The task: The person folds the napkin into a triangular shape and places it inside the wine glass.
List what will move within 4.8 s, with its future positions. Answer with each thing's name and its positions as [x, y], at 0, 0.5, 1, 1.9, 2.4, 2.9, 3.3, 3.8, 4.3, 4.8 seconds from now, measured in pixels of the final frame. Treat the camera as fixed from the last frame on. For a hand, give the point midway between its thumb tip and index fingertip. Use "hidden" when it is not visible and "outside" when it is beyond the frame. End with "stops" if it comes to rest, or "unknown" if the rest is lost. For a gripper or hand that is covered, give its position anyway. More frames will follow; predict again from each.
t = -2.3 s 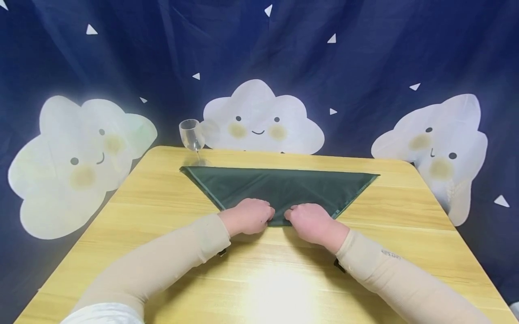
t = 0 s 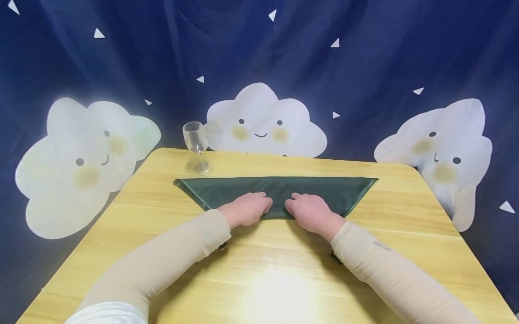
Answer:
left hand: [261, 212] [261, 211] [262, 207] [261, 208] [261, 204] [265, 205] stops

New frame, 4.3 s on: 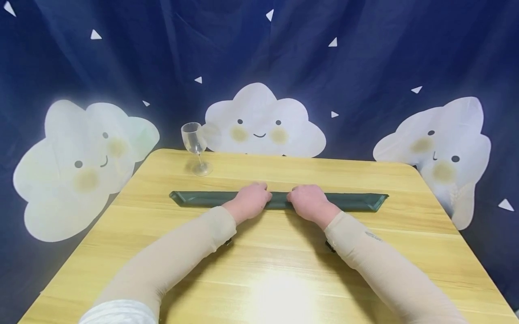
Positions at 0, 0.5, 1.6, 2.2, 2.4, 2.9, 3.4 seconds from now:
dark green cloth napkin: [279, 200] [280, 203] [282, 198] [283, 190] [283, 173] [277, 152] [285, 144]
left hand: [265, 203] [267, 203] [271, 200] [275, 188] [277, 174] [282, 130] [292, 103]
right hand: [292, 204] [292, 203] [291, 201] [284, 190] [284, 175] [287, 132] [292, 107]

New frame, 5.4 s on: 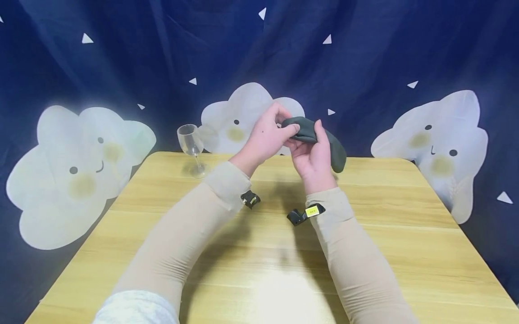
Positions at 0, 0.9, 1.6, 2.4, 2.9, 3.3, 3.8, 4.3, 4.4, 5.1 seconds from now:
dark green cloth napkin: [313, 133] [334, 150] [339, 154] [335, 154] [336, 151] [336, 144] [342, 130] [334, 115] [325, 115] [283, 135]
clear wine glass: [192, 148] [192, 148] [192, 149] [214, 154] [253, 168] [277, 178] [281, 180] [282, 182] stops
left hand: [293, 122] [233, 121] [185, 127] [214, 137] [257, 153] [283, 164] [289, 166] [285, 157] [283, 158] [274, 159]
right hand: [310, 119] [322, 138] [325, 143] [320, 143] [320, 141] [321, 133] [310, 127] [286, 133] [280, 140] [274, 162]

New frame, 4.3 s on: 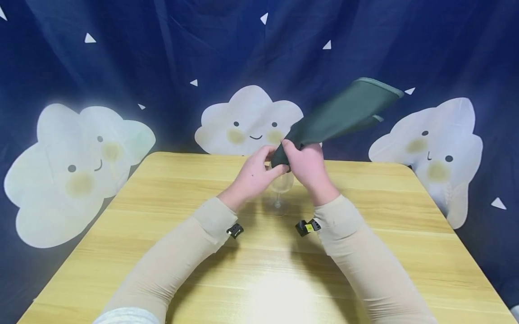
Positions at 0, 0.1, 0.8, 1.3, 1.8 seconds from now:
dark green cloth napkin: [332, 118] [324, 118] [282, 137] [271, 138] [270, 155]
left hand: [284, 158] [282, 160] [273, 161] [270, 143] unknown
right hand: [286, 135] [279, 142] [273, 163] [273, 153] [294, 138]

